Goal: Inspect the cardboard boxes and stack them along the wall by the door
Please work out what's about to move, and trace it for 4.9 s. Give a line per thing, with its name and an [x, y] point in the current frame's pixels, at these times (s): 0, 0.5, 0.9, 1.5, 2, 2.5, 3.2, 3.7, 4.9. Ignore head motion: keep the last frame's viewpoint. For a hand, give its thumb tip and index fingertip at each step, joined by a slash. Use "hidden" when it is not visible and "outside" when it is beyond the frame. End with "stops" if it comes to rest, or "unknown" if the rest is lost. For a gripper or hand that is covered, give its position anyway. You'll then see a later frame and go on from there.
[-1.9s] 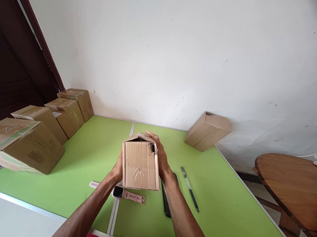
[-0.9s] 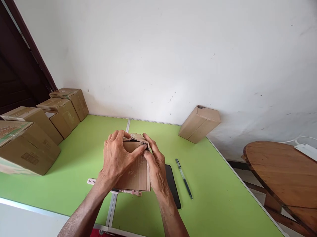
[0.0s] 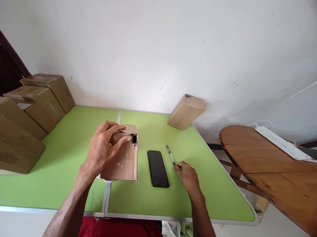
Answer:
small cardboard box with torn corner: [121, 155] [123, 159] [127, 154] [129, 153] [130, 153] [129, 153] [128, 155] [123, 159] [121, 158]
black and clear pen: [172, 159] [176, 162] [176, 166] [178, 169] [179, 135] [169, 149] [167, 154] stops
left hand: [128, 135]/[126, 129] [128, 141]/[129, 134] [131, 138]/[131, 130] [132, 136]/[132, 130] [132, 137]/[131, 131] [132, 136]/[130, 130] [131, 138]/[130, 131] stops
right hand: [175, 165]/[177, 170] [153, 149]/[154, 147] [151, 150]/[151, 145] [148, 152]/[146, 149] [170, 141]/[168, 145] [170, 156]/[172, 158] [154, 171]/[154, 171] [171, 167]/[139, 167] [168, 158]/[140, 157]

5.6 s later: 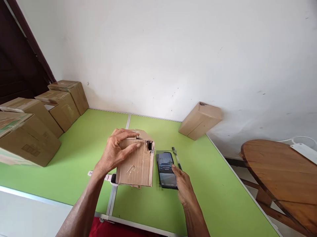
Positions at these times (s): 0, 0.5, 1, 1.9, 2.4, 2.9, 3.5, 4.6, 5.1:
small cardboard box with torn corner: [136, 161] [134, 164] [136, 161] [92, 114] [90, 106] [85, 104] stops
plain taped cardboard box with hole: [201, 120] [201, 120] [201, 120] [201, 120] [201, 120] [201, 120] [202, 121] [131, 146] [131, 133]
left hand: [140, 144]/[140, 137] [141, 146]/[137, 131] [129, 146]/[125, 136] [86, 121]/[85, 114] [93, 116]/[76, 116] unknown
right hand: [170, 163]/[168, 169] [169, 170]/[170, 172] [150, 154]/[142, 156] [97, 119]/[104, 105] unknown

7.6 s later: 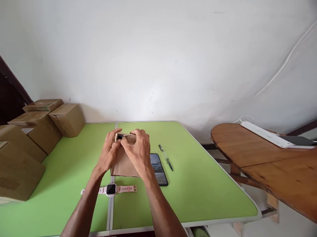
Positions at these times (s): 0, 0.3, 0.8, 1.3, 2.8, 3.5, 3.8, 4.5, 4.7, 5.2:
plain taped cardboard box with hole: [126, 157] [131, 155] [134, 151] [131, 152] [129, 153] [130, 152] [128, 151] [128, 151] [127, 151] [119, 154]
black and clear pen: [166, 157] [166, 157] [165, 156] [180, 137] [165, 148] [165, 155] stops
black smartphone: [158, 169] [158, 169] [158, 169] [158, 169] [158, 169] [157, 169] [160, 173] [129, 150] [128, 150] [135, 149]
left hand: [119, 140]/[122, 132] [125, 142]/[125, 131] [127, 141]/[126, 131] [130, 145]/[124, 131] stops
right hand: [125, 139]/[129, 137] [128, 137]/[132, 134] [163, 159]/[174, 164] [159, 136]/[159, 137] [166, 155]/[168, 159] [150, 176]/[161, 171] [156, 173]/[156, 174] [137, 141]/[122, 145] [137, 141]/[122, 145] [146, 141]/[128, 145]

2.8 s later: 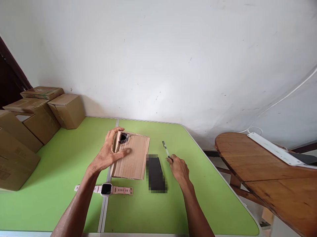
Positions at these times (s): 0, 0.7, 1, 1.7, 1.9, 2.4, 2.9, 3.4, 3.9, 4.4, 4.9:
plain taped cardboard box with hole: [130, 156] [131, 154] [130, 154] [129, 154] [129, 154] [119, 156] [130, 156] [131, 156] [128, 159] [120, 160] [61, 136]
black and clear pen: [167, 151] [166, 159] stops
black smartphone: [156, 173] [155, 172] [159, 177] [128, 155] [126, 154] [136, 155] [169, 167] [161, 170] [158, 166] [155, 161] hidden
right hand: [167, 158]/[168, 162] [148, 178]/[159, 174] [154, 177]/[155, 177] [141, 145]/[123, 146] [141, 145]/[123, 146] [152, 146]/[130, 148] [183, 158]/[161, 155] [163, 163]/[161, 169] unknown

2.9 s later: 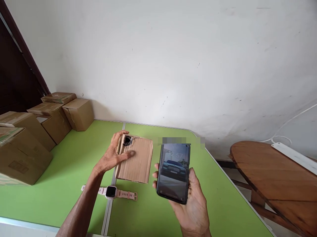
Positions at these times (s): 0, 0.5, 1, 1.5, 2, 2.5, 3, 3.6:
plain taped cardboard box with hole: [135, 159] [136, 159] [131, 163] [125, 163] [71, 136] [65, 130] [61, 130] [61, 130]
cardboard box with green print: [22, 155] [22, 155] [22, 155] [22, 155] [22, 155] [22, 155] [22, 155] outside
black smartphone: [173, 172] [166, 178] [162, 185] [153, 201] stops
left hand: [134, 151]/[129, 134] [136, 153]/[131, 134] [137, 158]/[130, 135] [120, 150]/[115, 138] [65, 139]/[70, 129] [68, 146]/[61, 144] [70, 146]/[68, 143] outside
right hand: [189, 165]/[166, 161] [169, 170]/[167, 176] unknown

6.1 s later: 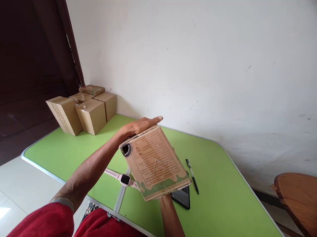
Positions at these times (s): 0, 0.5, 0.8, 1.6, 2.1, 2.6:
cardboard box with green print: [155, 163] [161, 160] [162, 162] [160, 168] [160, 168] [164, 164]
left hand: [164, 118]/[157, 131] [180, 130]/[168, 136] [181, 121]/[171, 128] [151, 143]/[160, 135] [151, 142]/[159, 135] [154, 140]/[155, 132]

